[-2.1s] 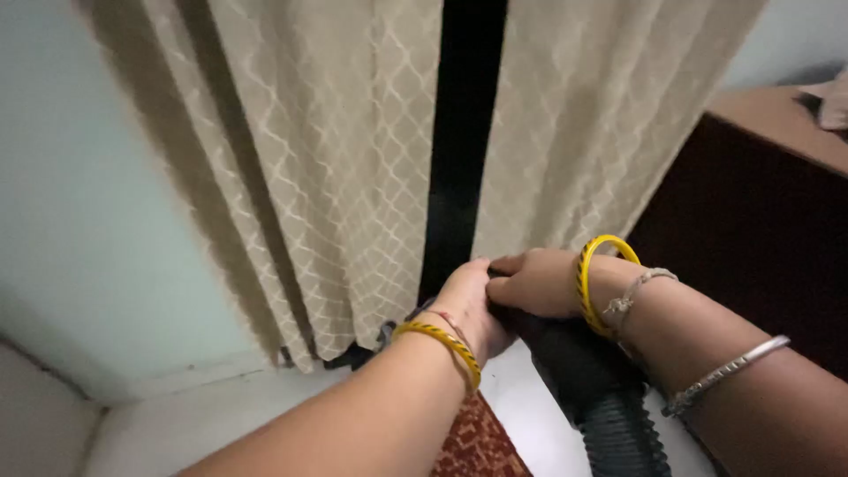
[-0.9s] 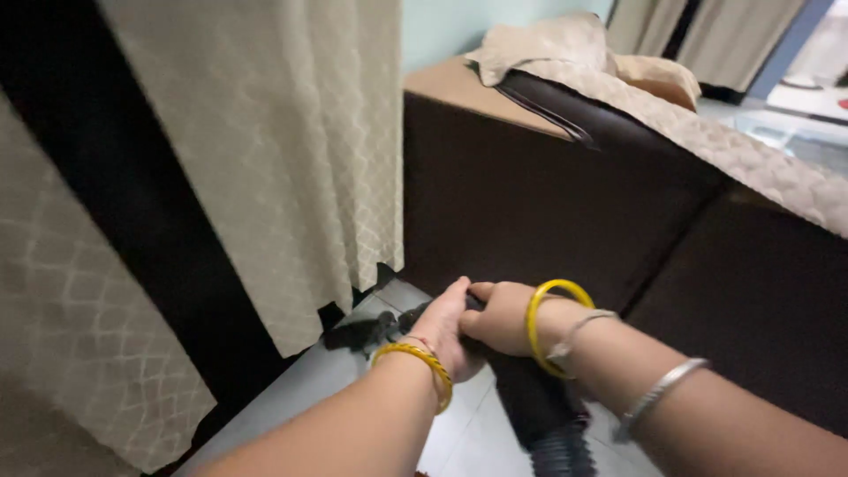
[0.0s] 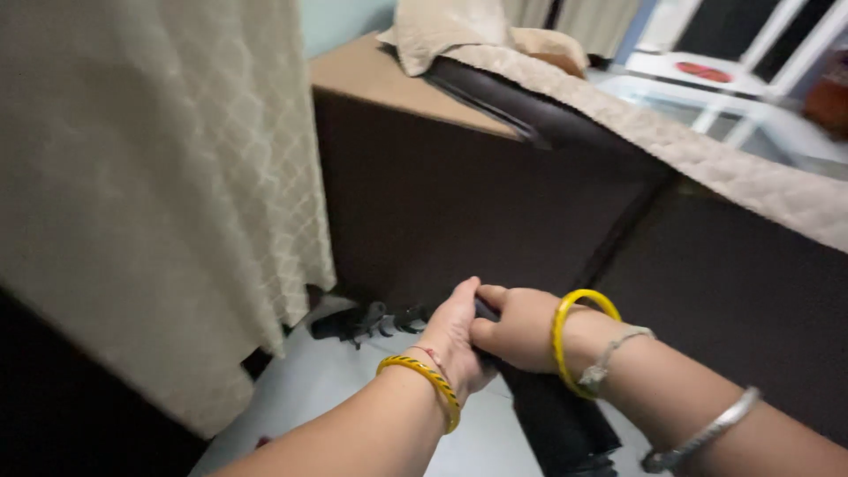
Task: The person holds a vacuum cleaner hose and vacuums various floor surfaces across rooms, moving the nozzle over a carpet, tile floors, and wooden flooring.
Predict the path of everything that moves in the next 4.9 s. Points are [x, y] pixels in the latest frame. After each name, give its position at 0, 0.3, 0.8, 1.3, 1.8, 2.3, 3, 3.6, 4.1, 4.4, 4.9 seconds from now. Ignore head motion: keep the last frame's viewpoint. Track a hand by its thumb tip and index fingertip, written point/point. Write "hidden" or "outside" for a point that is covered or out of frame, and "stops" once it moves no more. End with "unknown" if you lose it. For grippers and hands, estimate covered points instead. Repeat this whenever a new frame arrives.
black vacuum wand with ribbed grey hose: [537, 394] [562, 398] [675, 460] outside outside outside outside outside hidden hidden hidden
left hand: [470, 279]/[491, 306] [495, 280]/[521, 306] [602, 335]/[623, 361] outside outside outside outside outside unknown
right hand: [476, 333]/[480, 290] [496, 330]/[506, 292] [614, 389]/[600, 354] outside outside outside outside outside unknown

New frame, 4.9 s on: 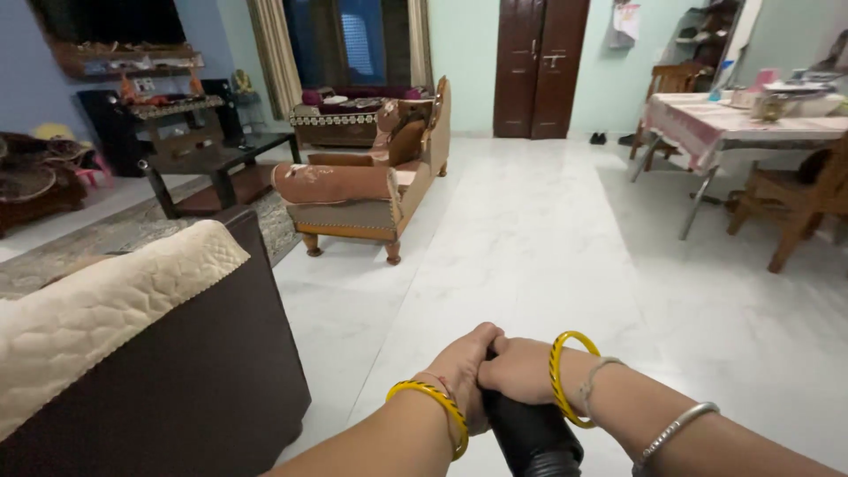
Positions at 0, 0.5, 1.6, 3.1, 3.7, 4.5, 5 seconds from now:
black vacuum wand with ribbed grey hose: [517, 417] [472, 279] [408, 208] [366, 206] [324, 217] [291, 238] [313, 254]
left hand: [505, 333]/[498, 345] [460, 238]/[458, 246] [385, 185]/[392, 189] [348, 189]/[355, 202] [293, 207]/[302, 214] [266, 244]/[265, 240] [270, 247]/[280, 250]
right hand: [484, 379]/[496, 365] [437, 259]/[446, 262] [390, 196]/[387, 200] [351, 181]/[350, 180] [307, 195]/[299, 203] [264, 226]/[254, 230] [285, 235]/[273, 236]

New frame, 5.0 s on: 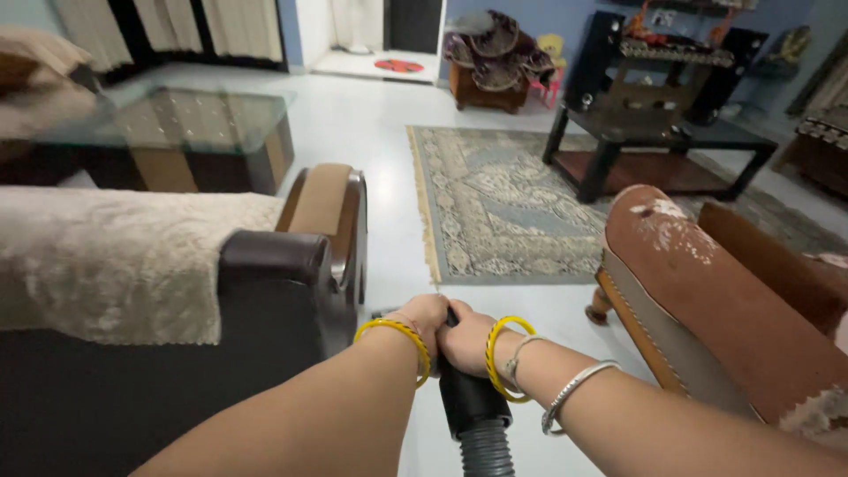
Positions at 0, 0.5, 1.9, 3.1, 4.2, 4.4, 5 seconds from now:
black vacuum wand with ribbed grey hose: [468, 384] [588, 466] [695, 443] outside [604, 273] [571, 243] [518, 203]
left hand: [445, 310]/[459, 322] [556, 379]/[572, 386] [645, 336]/[646, 363] [795, 415]/[804, 432] [603, 226]/[591, 247] [564, 199]/[566, 219] [515, 180]/[519, 194]
right hand: [435, 330]/[444, 307] [556, 420]/[548, 376] [666, 376]/[658, 342] outside [603, 223]/[606, 228] [567, 199]/[571, 205] [513, 163]/[515, 163]

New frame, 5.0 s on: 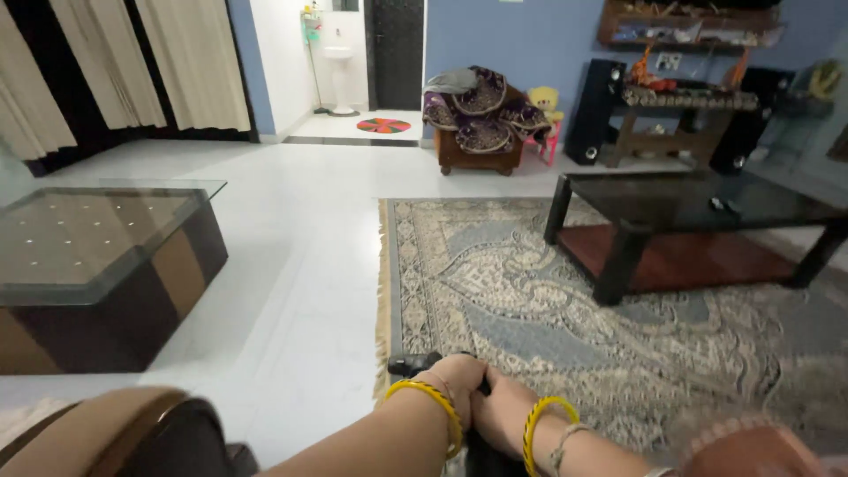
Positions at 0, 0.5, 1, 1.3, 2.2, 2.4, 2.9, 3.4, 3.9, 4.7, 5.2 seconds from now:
black vacuum wand with ribbed grey hose: [485, 444] [479, 328] [487, 267] [487, 238] [443, 151] [443, 132] [442, 109] [445, 146] [447, 177] [436, 169] [429, 162]
left hand: [485, 372]/[494, 396] [472, 286]/[469, 292] [462, 224]/[469, 241] [463, 197]/[473, 205] [427, 131]/[435, 131] [430, 116]/[438, 115] [432, 102]/[440, 100] [438, 126]/[445, 126] [440, 153]/[445, 156] [425, 149]/[433, 155] [421, 140]/[429, 146]
right hand: [466, 390]/[474, 371] [453, 282]/[456, 275] [465, 232]/[459, 227] [463, 210]/[459, 210] [427, 144]/[428, 148] [430, 121]/[434, 129] [427, 96]/[431, 103] [434, 132]/[434, 140] [435, 155]/[431, 159] [423, 144]/[419, 148] [417, 138]/[415, 142]

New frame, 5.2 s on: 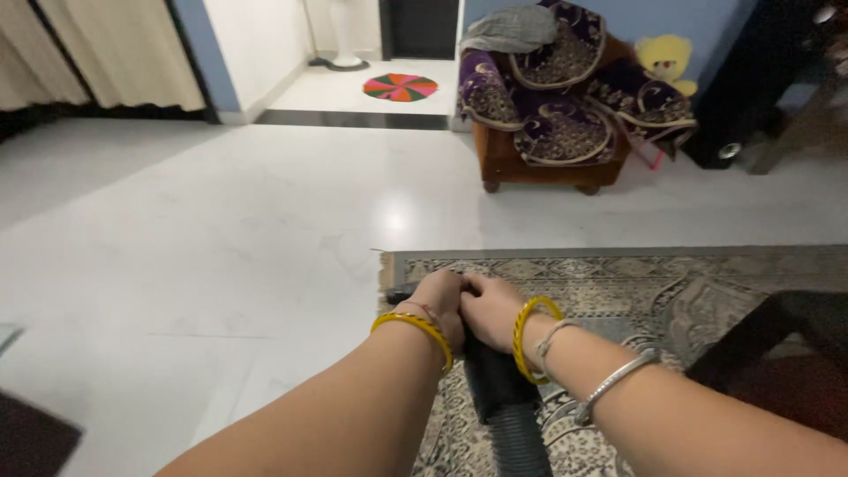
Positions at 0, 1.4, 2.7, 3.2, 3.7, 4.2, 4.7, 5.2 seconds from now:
black vacuum wand with ribbed grey hose: [490, 364] outside outside [747, 460] outside outside outside [524, 455]
left hand: [470, 280]/[491, 290] [470, 426]/[462, 409] outside [643, 311]/[663, 314] [607, 330]/[626, 356] [587, 324]/[599, 349] outside [528, 389]/[522, 400]
right hand: [459, 294]/[453, 289] [471, 416]/[466, 397] outside [662, 389]/[628, 372] outside/[617, 410] outside/[579, 417] outside [503, 411]/[496, 348]

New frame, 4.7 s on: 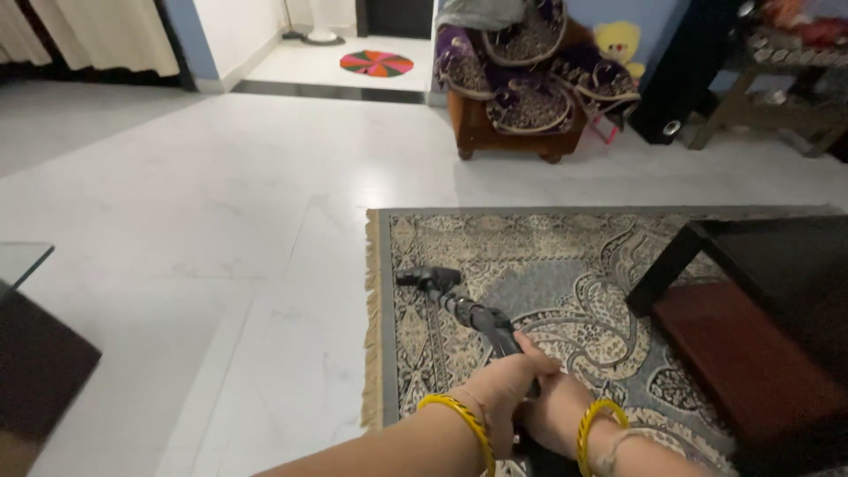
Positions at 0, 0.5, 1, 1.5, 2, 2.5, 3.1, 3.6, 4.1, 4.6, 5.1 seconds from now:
black vacuum wand with ribbed grey hose: [523, 384] [493, 310] [484, 258] [507, 311] [575, 419] [527, 394] [478, 281] [484, 333] [505, 411] [509, 376] [485, 311]
left hand: [556, 354]/[554, 378] [495, 251]/[491, 271] [453, 253]/[452, 260] [483, 258]/[486, 281] [553, 288]/[572, 314] [492, 285]/[489, 321] [461, 212]/[450, 239] [468, 250]/[457, 278] [476, 349]/[465, 335] [486, 297]/[472, 304] [459, 235]/[452, 265]
right hand: [519, 408]/[518, 333] [477, 287]/[471, 245] [465, 242]/[477, 211] [474, 275]/[486, 239] [526, 382]/[538, 354] [493, 354]/[489, 299] [452, 248]/[456, 216] [450, 292]/[459, 245] [445, 401]/[446, 354] [462, 340]/[473, 270] [454, 277]/[460, 232]

